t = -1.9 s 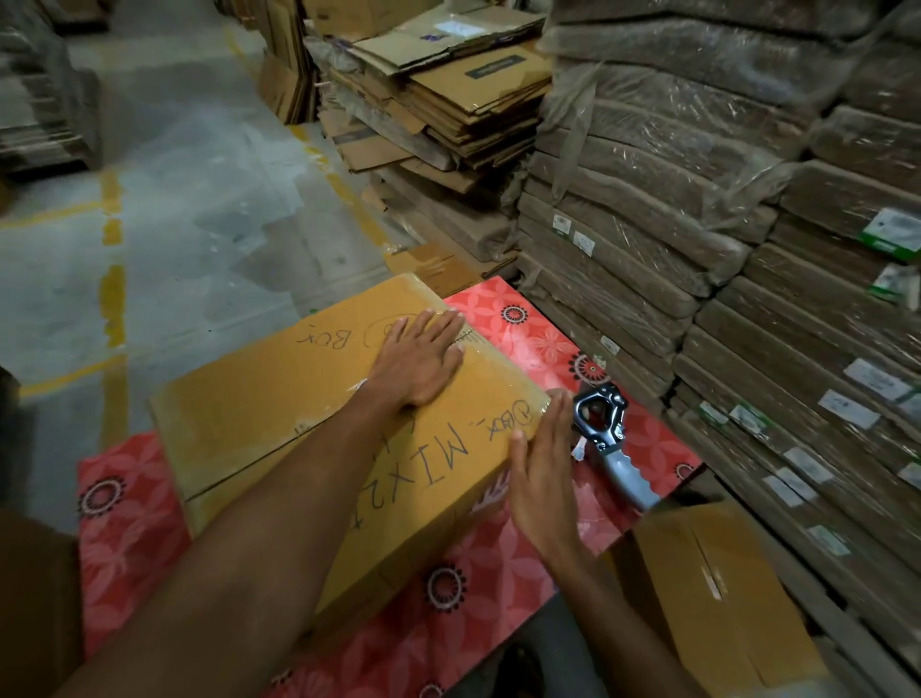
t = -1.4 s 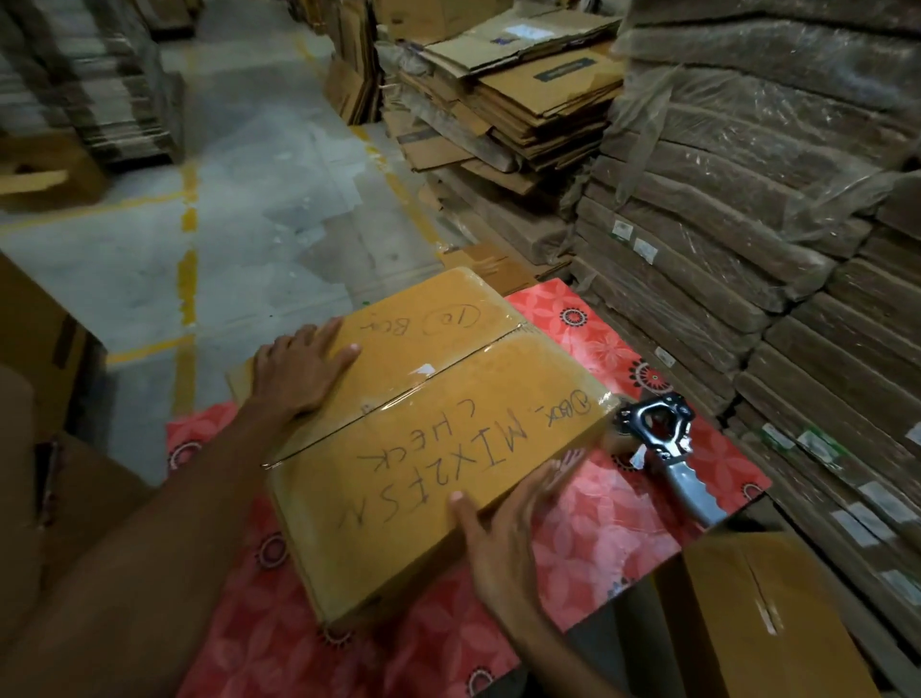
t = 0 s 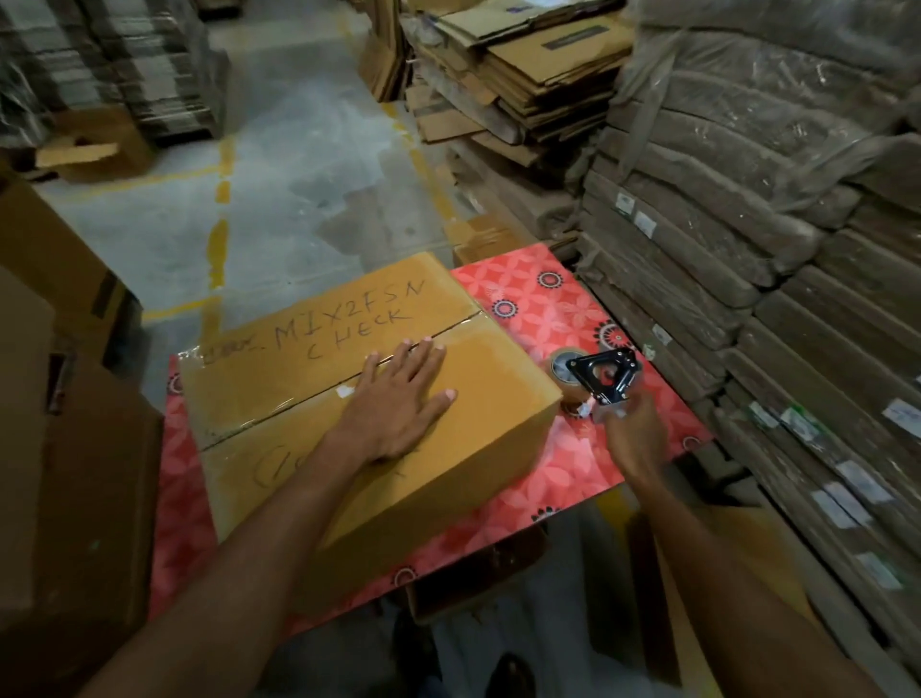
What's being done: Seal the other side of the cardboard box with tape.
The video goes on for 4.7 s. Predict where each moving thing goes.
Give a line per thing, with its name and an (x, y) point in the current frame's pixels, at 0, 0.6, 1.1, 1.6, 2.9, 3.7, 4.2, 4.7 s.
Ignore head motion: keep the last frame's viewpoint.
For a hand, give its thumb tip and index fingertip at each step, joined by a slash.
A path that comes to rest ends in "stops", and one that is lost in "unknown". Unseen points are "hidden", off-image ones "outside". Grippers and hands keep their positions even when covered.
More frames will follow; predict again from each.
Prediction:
cardboard box with handwriting: (367, 417) (369, 389) (370, 375) stops
handheld tape dispenser: (602, 381) (587, 315) (515, 233) (507, 258) (488, 264) (538, 320) (591, 363) (567, 332)
left hand: (449, 390)/(440, 343) (463, 349)/(459, 309) (451, 242)/(452, 253) (409, 231)/(409, 234) (435, 262)/(434, 261) (481, 283)/(444, 249) (490, 272)/(445, 242) (498, 307)/(486, 265)
right hand: (598, 406)/(619, 393) (572, 351)/(582, 360) (479, 293)/(487, 290) (472, 309)/(483, 310) (487, 307)/(484, 314) (552, 378)/(557, 385) (603, 439)/(613, 441) (583, 412)/(595, 419)

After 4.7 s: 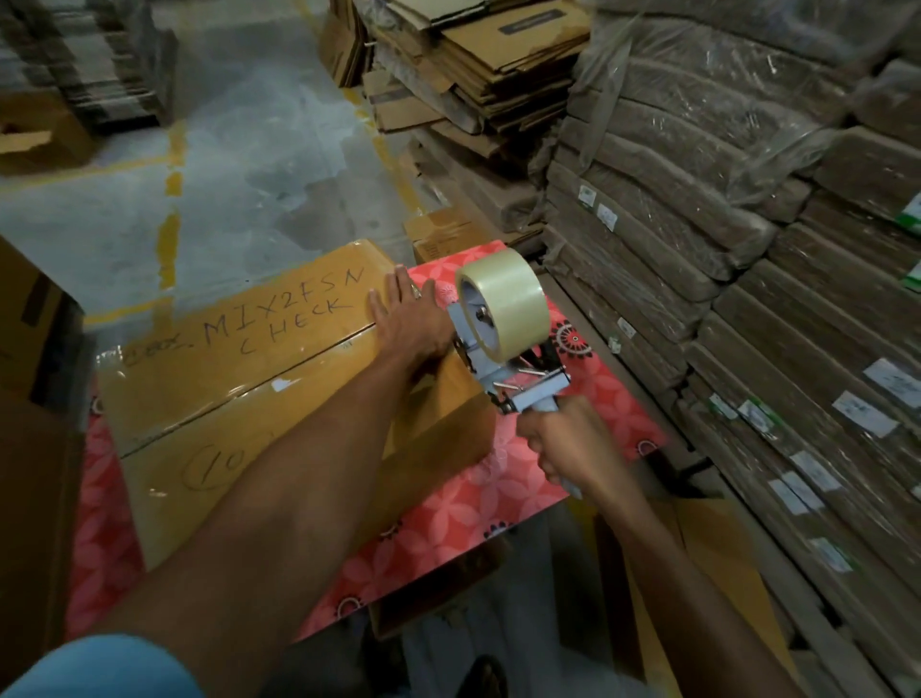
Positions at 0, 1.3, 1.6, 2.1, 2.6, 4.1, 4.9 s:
cardboard box with handwriting: (295, 403) (295, 403) (295, 403) (295, 403) (295, 403) (309, 401) (211, 427)
handheld tape dispenser: (507, 345) (585, 399) (555, 411) stops
left hand: (441, 316)/(427, 270) (504, 397)/(489, 372) (508, 410)/(499, 349) (376, 249)/(371, 227) (369, 242)/(376, 227) (319, 383)/(298, 343) (170, 471)/(135, 464)
right hand: (521, 434)/(531, 443) (563, 464)/(572, 466) (550, 470)/(557, 470) (399, 269)/(392, 259) (364, 267)/(375, 237) (432, 426)/(489, 378) (304, 420)/(323, 397)

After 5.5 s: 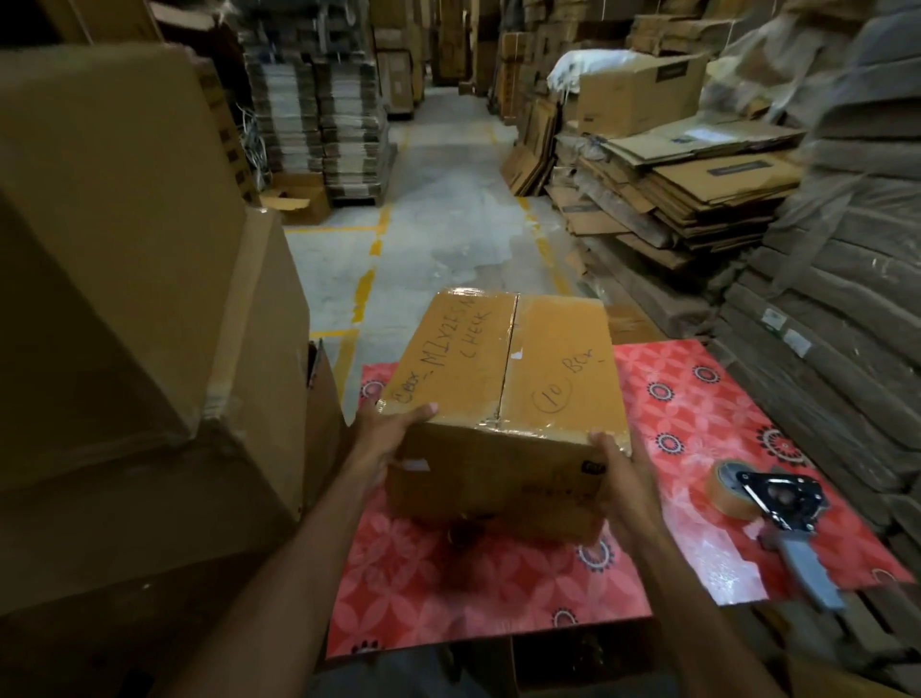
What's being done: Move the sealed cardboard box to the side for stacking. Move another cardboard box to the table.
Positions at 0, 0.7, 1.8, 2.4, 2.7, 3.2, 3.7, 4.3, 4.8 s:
cardboard box with handwriting: (504, 410) outside outside hidden hidden hidden hidden hidden hidden
plain cardboard box with white labels: (856, 679) (856, 679) (856, 679) (856, 679) (856, 679) (856, 679) outside outside outside
left hand: (441, 405)/(393, 389) outside unknown
right hand: (592, 431)/(619, 409) outside outside (804, 337)/(798, 331) outside outside outside outside outside

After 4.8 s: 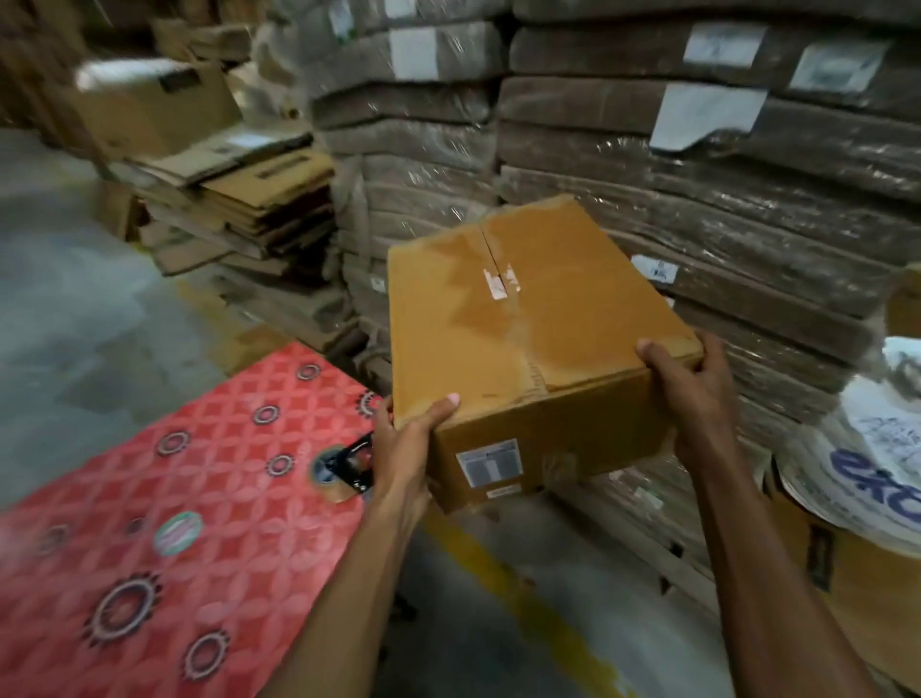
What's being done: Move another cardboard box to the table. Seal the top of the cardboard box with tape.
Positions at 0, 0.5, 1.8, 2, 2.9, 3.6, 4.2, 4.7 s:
handheld tape dispenser: (348, 468) (348, 468) (353, 381) (280, 332) (113, 394) (129, 394) (157, 411) (150, 416)
plain cardboard box with white labels: (532, 345) (141, 401) (116, 512) (109, 496) (55, 419) stops
left hand: (457, 397)/(411, 390) outside (116, 576)/outside (173, 562)/(73, 563) (48, 446)/(58, 445) (18, 424)/(22, 425) (52, 414)/(56, 419) (59, 401)/(63, 420)
right hand: (643, 338)/(669, 326) (271, 380)/(313, 355) (351, 410)/(358, 425) (280, 383)/(283, 384) (91, 460)/(98, 455) (127, 442)/(127, 443) (153, 442)/(170, 452) (160, 447)/(168, 450)

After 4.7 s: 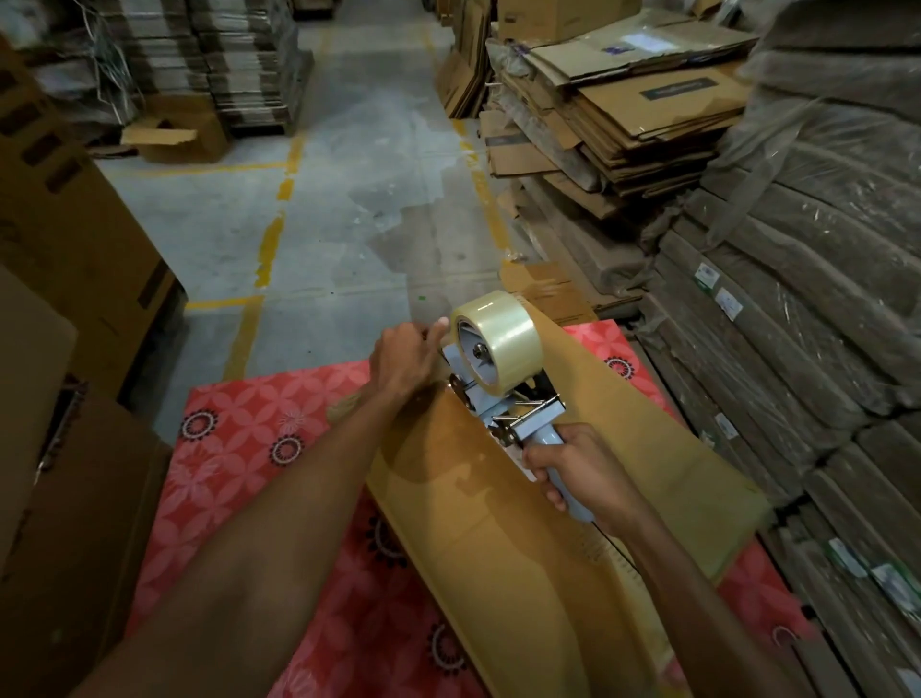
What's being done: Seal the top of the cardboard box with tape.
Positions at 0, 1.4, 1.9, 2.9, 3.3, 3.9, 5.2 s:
handheld tape dispenser: (504, 386) (503, 386) (586, 458) (595, 469) (615, 505) (630, 548) (698, 542)
left hand: (438, 328)/(432, 345) (459, 370)/(432, 311) (490, 345)/(442, 315) (524, 415)/(485, 349) (525, 421)/(494, 362) (562, 452)/(552, 397) (410, 316)/(408, 287)
right hand: (530, 463)/(536, 472) (534, 475)/(543, 487) (616, 575)/(628, 582) (639, 593)/(646, 596) (662, 639)/(676, 648) (639, 690)/(637, 675) (411, 338)/(409, 301)

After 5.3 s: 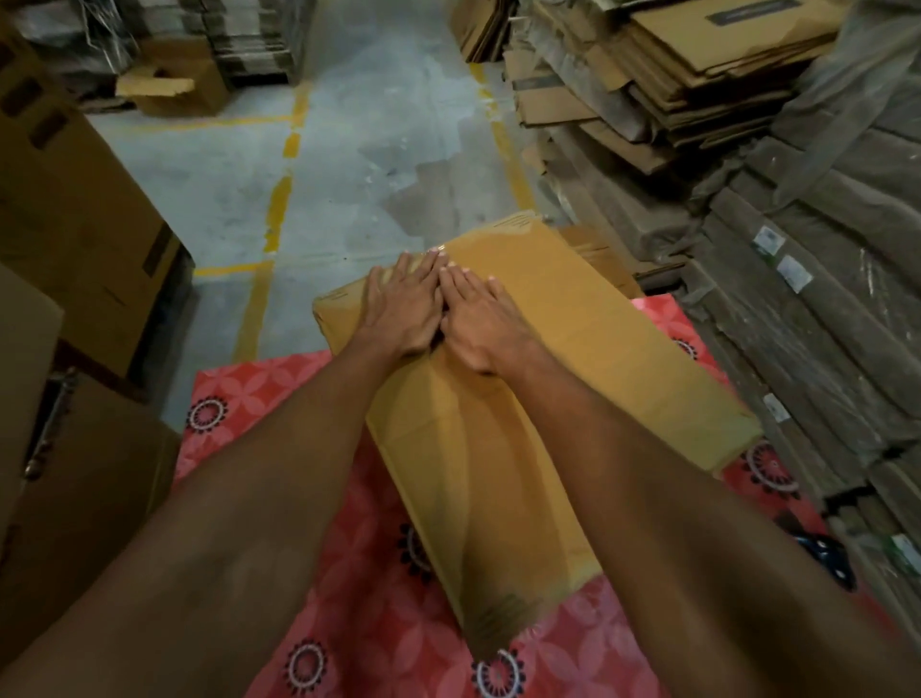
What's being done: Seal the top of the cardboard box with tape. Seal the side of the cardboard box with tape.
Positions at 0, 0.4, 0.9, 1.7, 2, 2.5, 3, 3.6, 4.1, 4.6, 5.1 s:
handheld tape dispenser: (817, 554) (817, 554) (817, 554) (817, 554) (817, 554) (786, 574) (784, 535) (813, 399) (792, 339) (732, 366) (713, 406)
plain cardboard box with white labels: (525, 410) (525, 410) (525, 410) (483, 450) (446, 555) (460, 560) (495, 560) stops
left hand: (441, 285)/(442, 251) (447, 287)/(440, 256) (522, 410)/(525, 361) (501, 446)/(463, 390) (536, 561)/(456, 493) (661, 533)/(620, 440) (690, 530)/(635, 439) (663, 388)/(668, 415) (657, 379)/(701, 439) (589, 315)/(598, 322) (588, 300)/(588, 316)
right hand: (446, 316)/(447, 269) (490, 391)/(499, 343) (528, 445)/(533, 383) (593, 567)/(668, 501) (653, 536)/(639, 448) (795, 632)/(815, 600) (770, 595)/(776, 598) (796, 548)/(797, 529) (759, 502)/(764, 479) (726, 477)/(732, 498) (708, 508)/(714, 528)

